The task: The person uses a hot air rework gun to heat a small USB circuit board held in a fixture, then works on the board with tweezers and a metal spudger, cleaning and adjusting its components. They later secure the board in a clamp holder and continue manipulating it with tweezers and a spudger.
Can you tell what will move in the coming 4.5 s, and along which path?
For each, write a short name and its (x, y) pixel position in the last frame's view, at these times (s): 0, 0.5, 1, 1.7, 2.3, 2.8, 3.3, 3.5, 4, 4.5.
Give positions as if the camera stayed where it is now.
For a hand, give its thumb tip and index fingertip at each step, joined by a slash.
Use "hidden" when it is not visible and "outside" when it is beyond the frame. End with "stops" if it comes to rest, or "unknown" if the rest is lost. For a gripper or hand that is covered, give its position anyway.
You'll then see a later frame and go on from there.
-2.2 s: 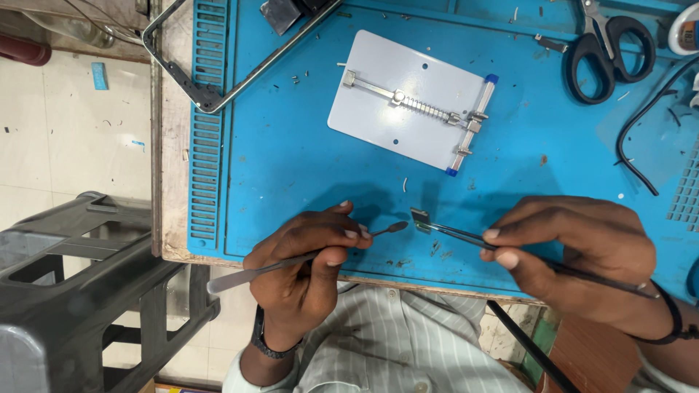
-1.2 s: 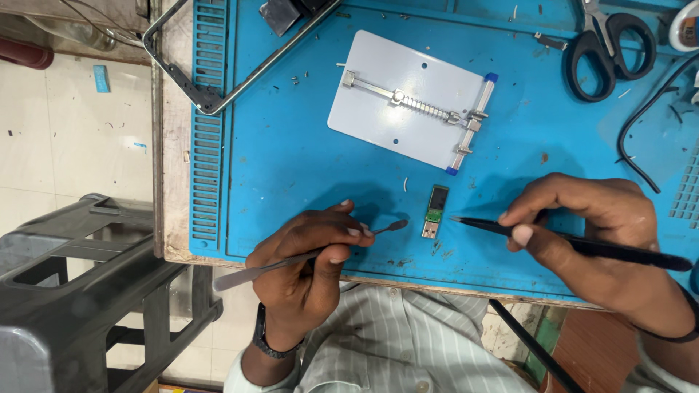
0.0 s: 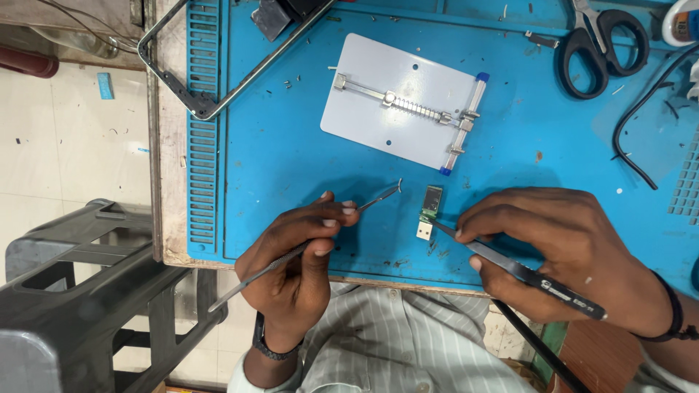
small green USB circuit board: (429, 213) (429, 213) (429, 213) (424, 213) (423, 211) (423, 211) (425, 211) (426, 212) (436, 210) (462, 197)
black tweezers: (520, 272) (531, 271) (554, 263) (533, 259) (546, 247) (551, 254) (518, 252) (520, 252) (537, 227) (570, 218)
metal spudger: (304, 248) (304, 250) (307, 254) (327, 255) (312, 251) (317, 251) (324, 253) (328, 254) (306, 251) (278, 88)
left hand: (324, 235)/(329, 222) (327, 235)/(331, 226) (333, 239)/(337, 230) (358, 244)/(360, 234) (336, 238)/(342, 230) (341, 237)/(347, 229) (357, 239)/(359, 230) (359, 241)/(362, 232) (324, 243)/(334, 232) (326, 97)/(313, 70)
right hand: (482, 263)/(474, 240) (490, 264)/(477, 245) (511, 261)/(497, 239) (492, 262)/(477, 240) (504, 249)/(492, 233) (504, 257)/(495, 239) (482, 260)/(465, 235) (474, 259)/(463, 234) (499, 226)/(503, 215) (530, 213)/(546, 205)

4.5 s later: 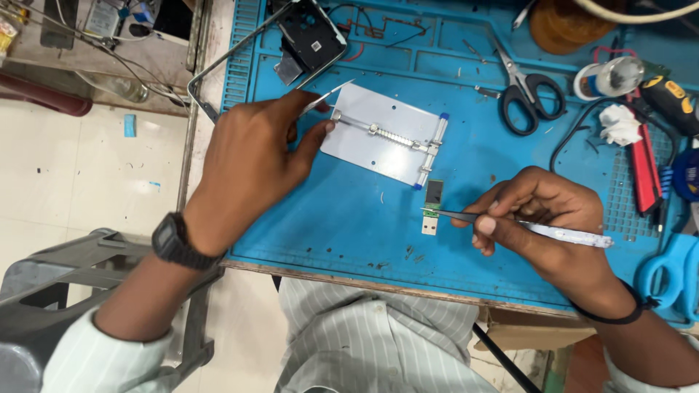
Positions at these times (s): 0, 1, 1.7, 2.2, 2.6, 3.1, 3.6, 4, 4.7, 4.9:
small green USB circuit board: (431, 207) (460, 192) (460, 190) (451, 192) (458, 181) (468, 177) (449, 179) (441, 175) (432, 170) (433, 170)
black tweezers: (518, 226) (554, 210) (551, 202) (538, 203) (549, 192) (556, 188) (531, 187) (543, 189) (566, 190) (560, 186)
metal spudger: (289, 117) (322, 153) (384, 146) (388, 146) (390, 136) (399, 137) (401, 152) (396, 150) (388, 150) (388, 150)
white PCB clamp holder: (382, 133) (386, 160) (387, 161) stops
left hand: (325, 125)/(317, 106) (363, 178)/(360, 145) (411, 176)/(411, 145) (422, 165)/(418, 151) (419, 177)/(423, 133) (434, 174)/(437, 132) (437, 209)/(440, 146) (434, 202)/(435, 150) (426, 198)/(426, 148) (426, 199)/(426, 149)
right hand: (487, 223)/(499, 216) (517, 202)/(530, 197) (513, 196)/(524, 191) (506, 198)/(515, 192) (513, 188)/(523, 182) (522, 184)/(532, 178) (497, 186)/(508, 177) (509, 183)/(513, 175) (528, 182)/(525, 174) (520, 173)/(518, 167)

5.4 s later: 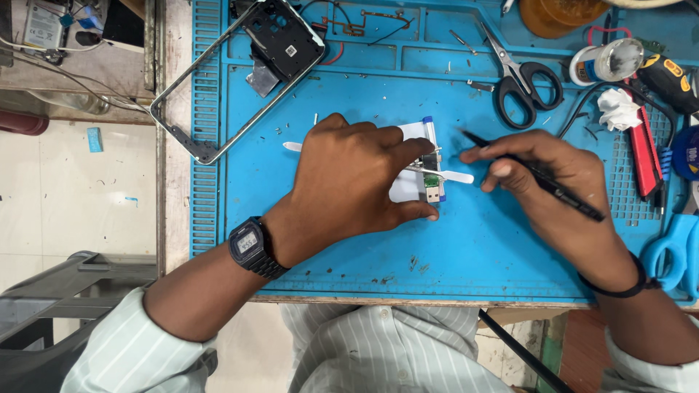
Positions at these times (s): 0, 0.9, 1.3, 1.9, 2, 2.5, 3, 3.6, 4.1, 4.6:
black tweezers: (532, 174) (480, 163) (474, 158) (473, 155) (473, 155) (469, 156) (464, 149) (462, 144) stops
metal spudger: (379, 162) (367, 138) (365, 145) (372, 150) (373, 150) (375, 150) (375, 148) (368, 139) stops
left hand: (429, 222)/(426, 152) (402, 138)/(410, 108) (403, 157)/(406, 131) (412, 168)/(419, 125) (413, 167)/(420, 124) (414, 169)/(417, 121) (415, 168)/(419, 123) (407, 149)/(405, 136) (410, 142)/(406, 131) (408, 145)/(410, 130)
right hand: (492, 164)/(486, 151) (427, 217)/(451, 164) (428, 206)/(449, 156) (430, 203)/(449, 146) (431, 203)/(447, 149) (429, 205)/(442, 151) (421, 203)/(436, 145) (424, 206)/(431, 150) (433, 199)/(431, 132) (433, 200)/(432, 136)

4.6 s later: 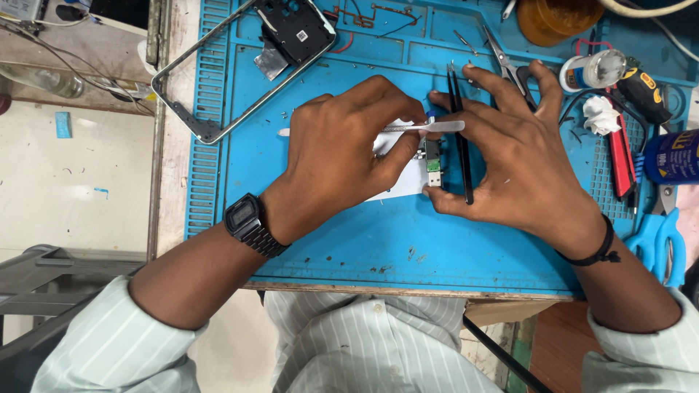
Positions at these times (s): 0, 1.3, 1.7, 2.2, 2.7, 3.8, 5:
black tweezers: (461, 134) (507, 131) (482, 145) (480, 149) (476, 155) (560, 138) (539, 169)
metal spudger: (372, 129) (377, 143) (377, 146) (376, 148) (374, 148) (378, 151) (374, 114)
left hand: (413, 136)/(416, 121) (410, 148)/(423, 136) (413, 164)/(424, 143) (417, 166)/(429, 139) (423, 202)/(431, 137) (435, 195)/(435, 126) (412, 117)/(405, 116)
right hand: (432, 192)/(434, 130) (452, 188)/(480, 144) (440, 209)/(462, 154) (449, 184)/(458, 155) (448, 183)/(453, 156) (508, 136)/(509, 138) (490, 179)/(484, 162)

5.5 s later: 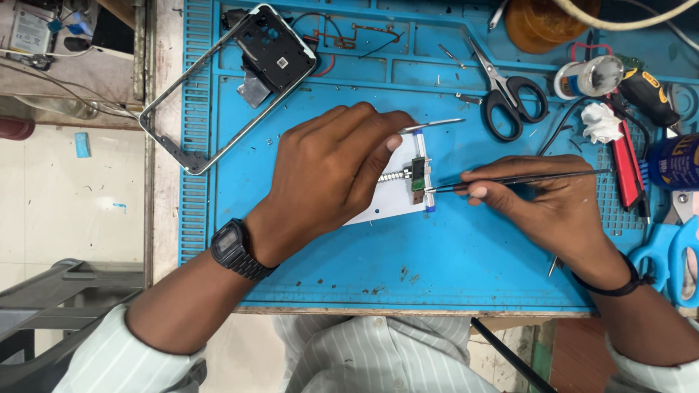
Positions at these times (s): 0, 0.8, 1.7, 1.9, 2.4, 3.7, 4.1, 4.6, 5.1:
black tweezers: (519, 180) (524, 182) (523, 179) (522, 176) (521, 173) (525, 179) (544, 170) (524, 176) (523, 173)
metal spudger: (377, 135) (368, 136) (377, 155) (378, 157) (375, 153) stops
left hand: (396, 138)/(405, 126) (401, 138)/(393, 136) (413, 197)/(410, 149) (417, 197)/(410, 147) (417, 198)/(410, 147) (421, 201)/(409, 151) stops
right hand: (475, 190)/(471, 174) (479, 191)/(474, 173) (480, 187)/(473, 169) (479, 184)/(473, 168) (481, 178)/(471, 165) (476, 187)/(471, 165) (491, 173)/(485, 153) (473, 183)/(468, 161) (475, 178)/(468, 158)

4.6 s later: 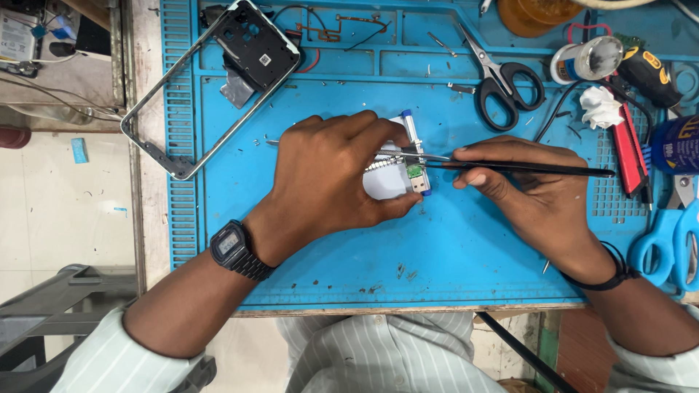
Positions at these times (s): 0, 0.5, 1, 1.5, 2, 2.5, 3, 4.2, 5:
black tweezers: (520, 167) (519, 164) (512, 163) (522, 158) (513, 160) (522, 160) (535, 165) (484, 153) (467, 152)
metal spudger: (360, 151) (360, 148) (360, 148) (359, 150) (358, 150) (358, 150) (356, 148) (303, 147) (311, 156)
left hand: (412, 198)/(398, 147) (413, 198)/(396, 147) (416, 197)/(401, 138) (413, 195)/(403, 142) (414, 193)/(398, 144) (415, 198)/(402, 140) (425, 198)/(404, 131) (343, 190)/(343, 157) (350, 184)/(349, 164)
right hand: (468, 176)/(462, 153) (469, 171)/(462, 150) (463, 166)/(457, 143) (475, 159)/(467, 140) (466, 159)/(463, 138) (477, 158)/(470, 139) (484, 165)/(478, 147) (441, 177)/(453, 141) (429, 186)/(442, 153)

